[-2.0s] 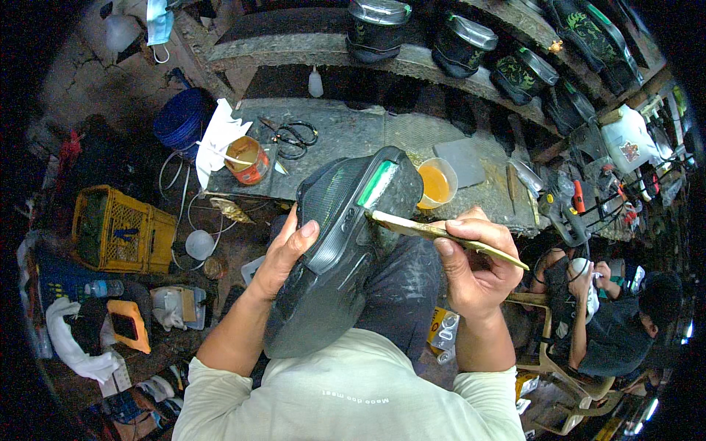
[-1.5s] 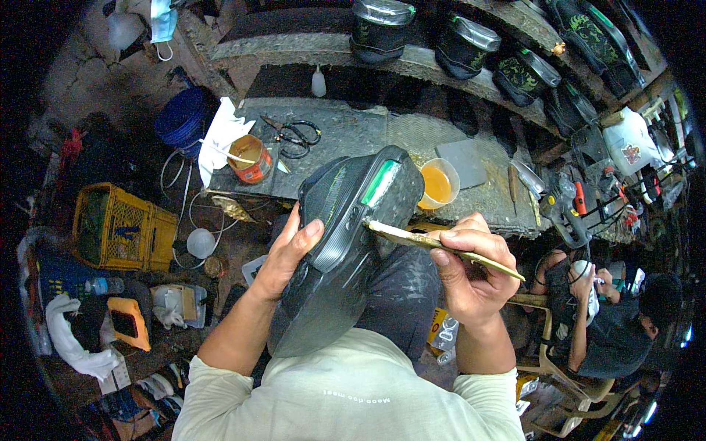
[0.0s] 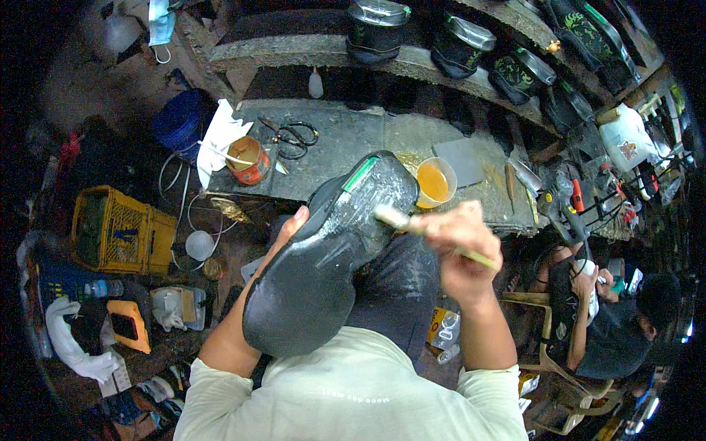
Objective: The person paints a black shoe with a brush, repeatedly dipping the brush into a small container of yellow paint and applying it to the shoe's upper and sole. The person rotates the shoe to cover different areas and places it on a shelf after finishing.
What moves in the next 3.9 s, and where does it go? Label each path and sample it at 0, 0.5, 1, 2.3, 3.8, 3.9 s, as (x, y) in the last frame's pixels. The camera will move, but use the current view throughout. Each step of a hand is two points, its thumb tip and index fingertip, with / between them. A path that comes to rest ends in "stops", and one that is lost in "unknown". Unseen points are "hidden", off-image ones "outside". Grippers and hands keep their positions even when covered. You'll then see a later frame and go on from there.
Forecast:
black sneaker with green heel insert: (327, 251) (325, 248) (325, 234) (323, 244) (273, 218) (272, 218)
flat brush with yellow-green handle: (436, 234) (468, 206) (405, 279) (396, 272) (458, 182) (457, 181)
left hand: (300, 203)/(345, 216) (299, 204)/(340, 213) (307, 213)/(302, 186) (309, 240)/(299, 188) (218, 218)/(286, 206) (216, 216)/(285, 206)
right hand: (434, 227)/(430, 226) (444, 215)/(454, 203) (416, 282)/(378, 227) (411, 289)/(361, 226) (453, 187)/(455, 178) (449, 184)/(451, 175)

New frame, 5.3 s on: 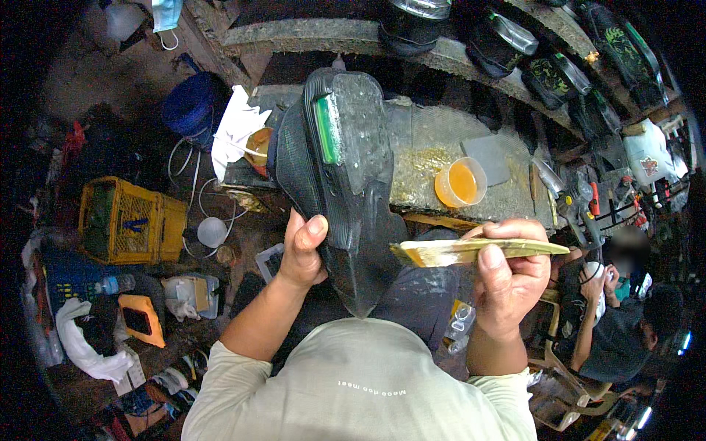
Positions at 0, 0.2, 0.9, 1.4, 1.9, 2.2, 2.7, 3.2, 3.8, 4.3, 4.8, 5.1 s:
black sneaker with green heel insert: (340, 190) (334, 188) (333, 193) (335, 197) (334, 197) (333, 196) (355, 219) (364, 289) (365, 304) stops
flat brush with yellow-green handle: (480, 250) (467, 255) (460, 242) (460, 254) (456, 264) (455, 273) (499, 256) (479, 255) (476, 257) (488, 260) (504, 267) (525, 277)
left hand: (318, 221)/(349, 174) (317, 225)/(342, 176) (318, 239)/(336, 179) (319, 239)/(341, 181) (317, 237)/(349, 183) (313, 233)/(345, 184) (287, 200)/(372, 200) (355, 229)/(396, 259) (356, 246)/(400, 281) (368, 249)/(406, 286) (373, 243)/(412, 281) (363, 234)/(407, 273)
right hand: (476, 250)/(485, 227) (454, 260)/(466, 235) (447, 248)/(458, 221) (445, 258)/(454, 234) (438, 268)/(448, 241) (437, 278)/(455, 253) (509, 282)/(527, 238) (454, 280)/(459, 245) (449, 276)/(452, 259) (462, 280)/(467, 259) (481, 283)/(484, 266) (501, 292)/(506, 279)

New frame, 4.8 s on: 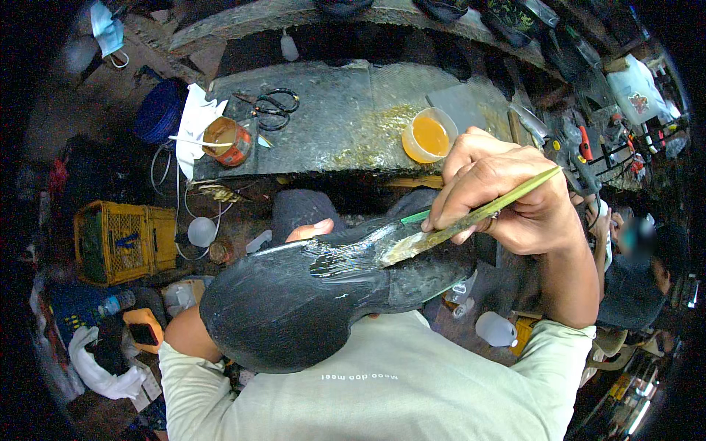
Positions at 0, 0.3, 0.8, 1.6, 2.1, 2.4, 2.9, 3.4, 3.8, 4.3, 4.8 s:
black sneaker with green heel insert: (336, 282) (332, 278) (324, 262) (321, 244) (287, 204) (280, 193) (295, 183) (291, 172) (286, 176) (285, 182) (289, 184)
flat brush with yellow-green handle: (470, 218) (500, 228) (477, 244) (462, 264) (477, 132) (473, 125) (457, 155) (419, 217) (422, 247) (414, 252) (415, 248)
left hand: (329, 211)/(383, 248) (316, 204)/(375, 239) (294, 188)/(361, 219) (288, 174)/(359, 201) (235, 172)/(316, 179) (223, 176)/(299, 164) (233, 174)/(292, 151) (230, 210)/(320, 167) (216, 236)/(324, 173) (220, 244)/(319, 175) (217, 236)/(327, 181)
right hand: (444, 240)/(446, 220) (473, 249)/(475, 233) (470, 251)/(465, 238) (446, 274)/(444, 248) (472, 135)/(472, 123) (467, 127)/(468, 120) (456, 151)/(452, 144) (395, 226)/(414, 198) (396, 254)/(416, 233) (383, 256)/(401, 237) (387, 254)/(404, 234)

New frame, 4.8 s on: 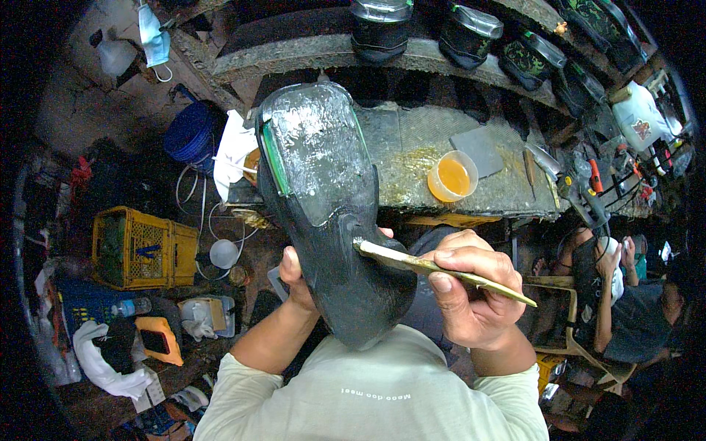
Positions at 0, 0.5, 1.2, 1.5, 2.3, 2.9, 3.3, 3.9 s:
black sneaker with green heel insert: (334, 214) (335, 216) (330, 212) (338, 216) (311, 213) (329, 215) (343, 217) (351, 213)
flat brush with yellow-green handle: (445, 270) (442, 291) (425, 317) (424, 311) (518, 194) (497, 176) (493, 211) (448, 285)
left hand: (266, 252)/(365, 213) (280, 243)/(350, 189) (278, 245)/(350, 190) (285, 238)/(361, 208) (253, 205)/(314, 185) (312, 200)/(290, 166) (333, 182)/(302, 156) (351, 192)/(296, 150)
right hand: (420, 276)/(437, 257) (416, 298)/(432, 281) (403, 322)/(416, 306) (401, 315)/(413, 304) (513, 196)/(512, 189) (494, 179)/(492, 171) (490, 215)/(488, 205) (430, 288)/(435, 276)

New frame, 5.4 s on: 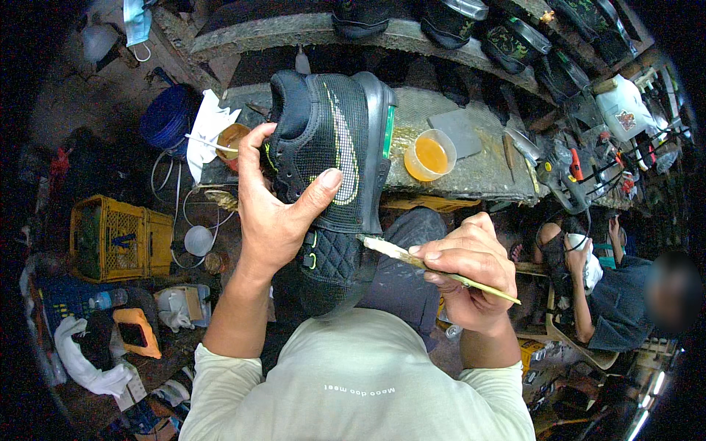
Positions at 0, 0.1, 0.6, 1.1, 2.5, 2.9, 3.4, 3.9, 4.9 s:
black sneaker with green heel insert: (333, 193) (333, 193) (332, 191) (335, 189) (340, 198) (346, 201) (350, 204) (351, 205) (339, 197)
flat brush with yellow-green handle: (438, 269) (435, 268) (434, 270) (425, 276) (424, 278) (432, 282) (433, 284) (441, 288) (457, 273)
left hand: (338, 176)/(279, 124) (338, 175)/(278, 123) (334, 172)/(279, 123) (337, 163)/(285, 120) (340, 161)/(302, 128) (350, 166)/(315, 130) (358, 169)/(323, 130) (359, 169)/(327, 130) (335, 161)/(297, 119)
right hand: (413, 274)/(424, 259) (411, 273)/(421, 258) (411, 275)/(421, 261) (404, 280)/(412, 269) (415, 293)/(408, 273) (429, 307)/(417, 279) (418, 302)/(412, 284) (443, 303)/(418, 289) (444, 285)/(448, 264)

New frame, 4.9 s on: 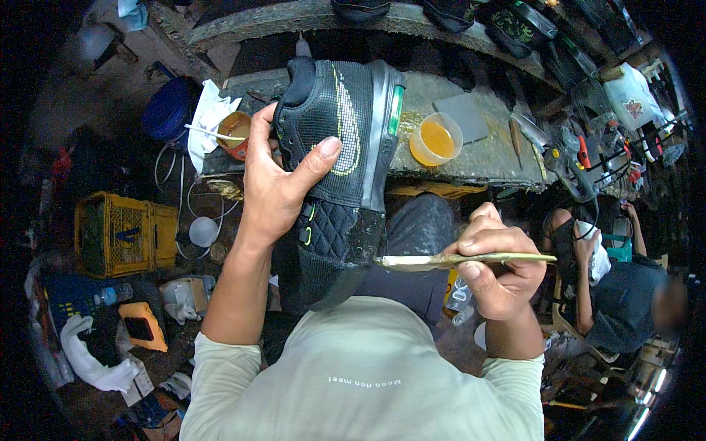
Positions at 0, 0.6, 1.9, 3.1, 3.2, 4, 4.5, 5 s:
black sneaker with green heel insert: (342, 182) (335, 174) (317, 155) (347, 195) (343, 195) (293, 194) (313, 185) (341, 188)
flat brush with yellow-green handle: (466, 260) (454, 253) (447, 262) (406, 263) (393, 279) (462, 137) (480, 139) (440, 207)
left hand: (337, 144)/(297, 103) (330, 152)/(283, 106) (313, 168)/(237, 119) (304, 151)/(363, 148) (298, 150)/(356, 147) (256, 152)/(318, 154) (285, 136)/(324, 142) (315, 130)/(361, 136)
right hand: (452, 273)/(457, 250) (438, 259)/(444, 236) (433, 264)/(445, 247) (383, 276)/(393, 258) (375, 290)/(377, 277) (458, 137)/(458, 133) (473, 140)/(468, 135) (451, 210)/(444, 187)

